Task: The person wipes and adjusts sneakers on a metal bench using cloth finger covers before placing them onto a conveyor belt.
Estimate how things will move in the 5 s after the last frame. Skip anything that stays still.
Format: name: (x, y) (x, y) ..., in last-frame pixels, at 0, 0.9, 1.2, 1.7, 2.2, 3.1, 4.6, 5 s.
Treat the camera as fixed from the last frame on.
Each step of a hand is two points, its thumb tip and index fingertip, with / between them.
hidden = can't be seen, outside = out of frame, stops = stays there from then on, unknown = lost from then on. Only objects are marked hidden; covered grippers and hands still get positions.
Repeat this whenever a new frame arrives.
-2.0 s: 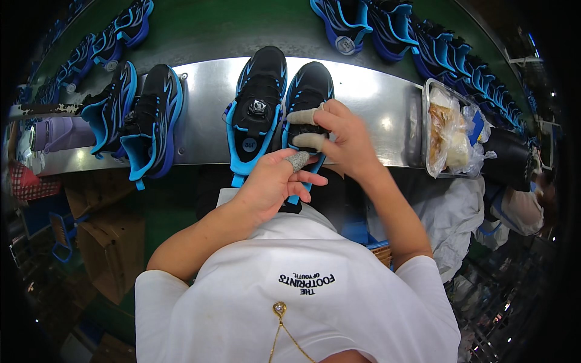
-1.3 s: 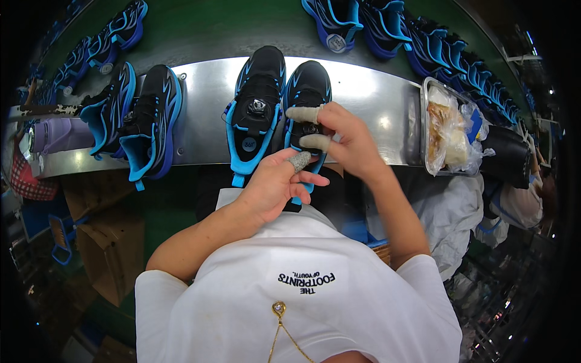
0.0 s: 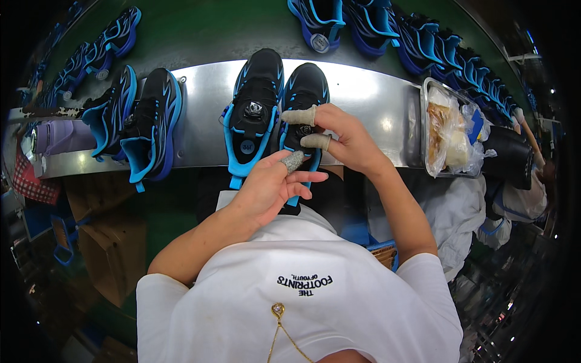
black and blue sneaker: (254, 113) (253, 112) (248, 112) (245, 112) (248, 110) (239, 111) (130, 31) (130, 31)
black and blue sneaker: (303, 125) (286, 124) (280, 121) (273, 118) (276, 115) (277, 122) (158, 5) (158, 5)
black and blue sneaker: (318, 18) (318, 18) (318, 18) (318, 18) (318, 18) (318, 18) (268, 50) (250, 106)
black and blue sneaker: (371, 24) (371, 24) (371, 24) (371, 24) (371, 24) (371, 24) (322, 51) (298, 102)
left hand: (296, 156)/(310, 155) (256, 121)/(270, 95) (253, 120)/(261, 93) (254, 131)/(264, 102) (255, 122)/(261, 90) (250, 127)/(260, 100) (278, 75)/(278, 68) (244, 140)/(236, 111)
right hand: (303, 147)/(291, 119) (295, 86)/(292, 69) (279, 79)/(275, 64) (275, 75)/(269, 64) (274, 74)/(269, 66) (274, 73)/(266, 65) (332, 81)/(331, 69) (331, 127)/(330, 95)

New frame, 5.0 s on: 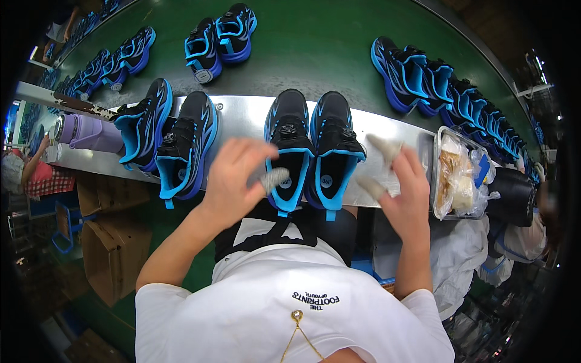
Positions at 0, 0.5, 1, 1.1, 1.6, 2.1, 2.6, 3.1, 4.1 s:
black and blue sneaker: (333, 152) (333, 155) (335, 163) (332, 164) (342, 172) (339, 173) (334, 175) (334, 178) (340, 176)
left hand: (279, 180)/(275, 152) (283, 160)/(304, 137) (292, 176)/(309, 160) (288, 178)/(307, 159) (284, 177)/(306, 160) (294, 177)/(307, 154) (302, 159)/(307, 149) (296, 161)/(305, 144) (291, 159)/(302, 140)
right hand: (359, 177)/(362, 149) (346, 153)/(337, 126) (327, 166)/(329, 137) (329, 173)/(328, 141) (350, 191)/(334, 174) (342, 200)/(332, 179) (332, 204)/(332, 172) (345, 202)/(337, 176) (342, 196)/(336, 167)

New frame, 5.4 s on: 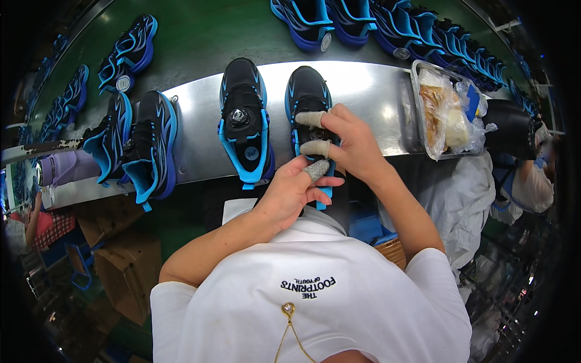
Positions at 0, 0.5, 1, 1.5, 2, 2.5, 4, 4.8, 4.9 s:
left hand: (318, 166)/(329, 160) (318, 165)/(328, 161) (309, 170)/(320, 170) (245, 128)/(251, 97) (247, 134)/(245, 103) (247, 130)/(247, 102) (225, 147)/(234, 145) (238, 155)/(251, 144) (244, 160)/(255, 149)
right hand: (314, 147)/(302, 121) (314, 149)/(299, 123) (311, 143)/(309, 109) (324, 119)/(316, 100) (320, 115)/(310, 101) (318, 112)/(308, 100) (264, 120)/(240, 96) (243, 136)/(227, 120) (243, 132)/(228, 108)

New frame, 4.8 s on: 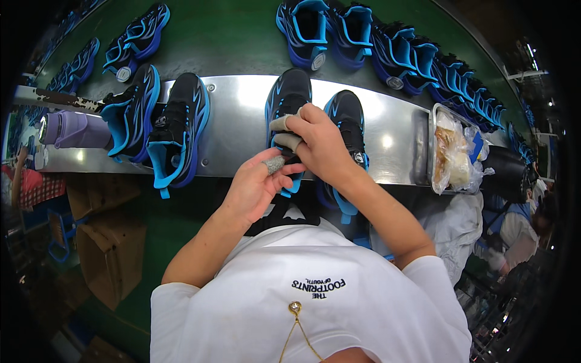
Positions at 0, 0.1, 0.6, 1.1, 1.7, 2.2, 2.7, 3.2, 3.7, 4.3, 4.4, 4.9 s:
black and blue sneaker: (288, 130) (290, 131) (295, 130) (196, 16) (177, 15) stops
black and blue sneaker: (344, 152) (344, 152) (341, 150) (233, 8) (223, 6) stops
black and blue sneaker: (303, 33) (303, 33) (303, 33) (303, 33) (290, 90) (299, 131) (296, 128) (297, 128) (297, 127) (301, 131) (301, 132) (296, 132)
black and blue sneaker: (351, 34) (351, 34) (351, 34) (351, 34) (342, 88) (339, 128) (338, 126) (340, 134) (346, 135) (350, 139) (351, 140) (342, 138)
left hand: (278, 159)/(290, 151) (283, 164)/(295, 156) (311, 194)/(320, 177) (223, 11)/outside (293, 131)/(292, 122) (284, 122)/(286, 98) (277, 143)/(304, 125) (286, 152)/(305, 134) (289, 148)/(306, 128) (284, 148)/(296, 135) (284, 147)/(300, 137) (289, 140)/(306, 126)
right hand: (286, 142)/(275, 122) (288, 137)/(280, 111) (379, 132)/(369, 122) (376, 87)/(372, 75) (347, 126)/(338, 108) (349, 129)/(344, 106) (351, 133)/(338, 105) (339, 158)/(331, 140) (327, 160)/(325, 129) (333, 152)/(332, 130) (338, 150)/(335, 134) (336, 147)/(334, 132)

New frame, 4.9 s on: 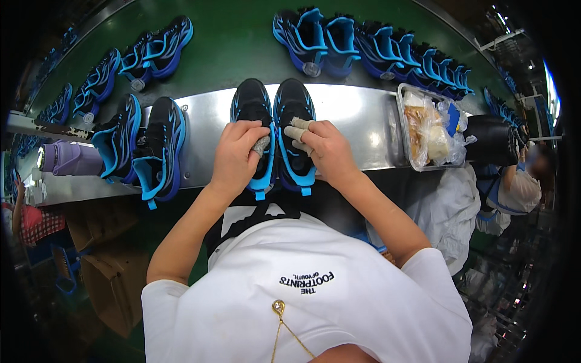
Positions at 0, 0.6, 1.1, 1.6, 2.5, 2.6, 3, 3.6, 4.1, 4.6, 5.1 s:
black and blue sneaker: (295, 133) (299, 133) (297, 140) (295, 133) (296, 137) (294, 138) (295, 137) (294, 136) (292, 137) (292, 138) (174, 53)
left hand: (252, 146)/(264, 130) (252, 149)/(261, 126) (256, 153)/(261, 135) (255, 144)/(262, 120) (302, 166)/(311, 162) (301, 168)/(311, 162) (302, 166)/(311, 164) (280, 164)/(277, 148) (255, 152)/(260, 121) (256, 151)/(262, 124) (250, 153)/(264, 127)
right hand: (297, 145)/(291, 131) (293, 149)/(287, 127) (293, 154)/(285, 134) (295, 146)/(289, 120) (299, 151)/(288, 122) (299, 154)/(287, 123) (298, 152)/(287, 127) (305, 123)/(301, 101) (293, 117)/(285, 106) (290, 114)/(280, 104) (279, 120)/(269, 111)

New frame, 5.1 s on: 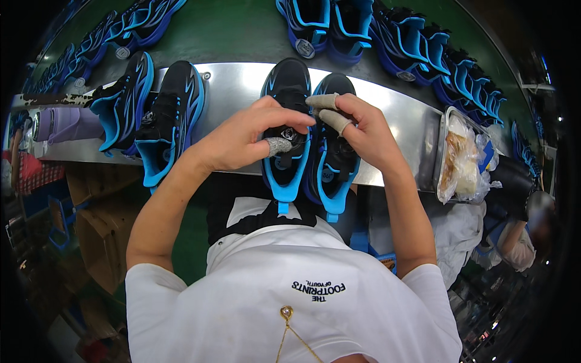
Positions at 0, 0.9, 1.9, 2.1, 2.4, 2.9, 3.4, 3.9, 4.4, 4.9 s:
black and blue sneaker: (287, 132) (284, 134) (163, 21) stops
black and blue sneaker: (304, 23) (304, 23) (304, 23) (284, 3) (275, 6) (280, 116) (275, 127) (278, 121) (287, 125) (275, 136)
black and blue sneaker: (350, 29) (350, 29) (350, 29) (332, 13) (333, 99) (342, 149) (328, 145) (331, 143) (339, 151) (329, 190)
left hand: (284, 149)/(306, 122) (282, 176)/(291, 159) (280, 35)/(281, 18) (290, 42)/(286, 23) (288, 44)/(282, 22) (270, 174)/(269, 162) (273, 117)/(275, 91) (256, 134)/(278, 126) (288, 147)/(306, 112) (296, 123)/(297, 109)
right hand: (325, 117)/(315, 102) (285, 144)/(276, 120) (333, 50)/(331, 20) (333, 42)/(329, 18) (327, 138)/(317, 116) (336, 155)/(335, 125) (345, 138)/(335, 107) (350, 156)/(335, 130) (307, 184)/(315, 135) (339, 157)/(330, 137)

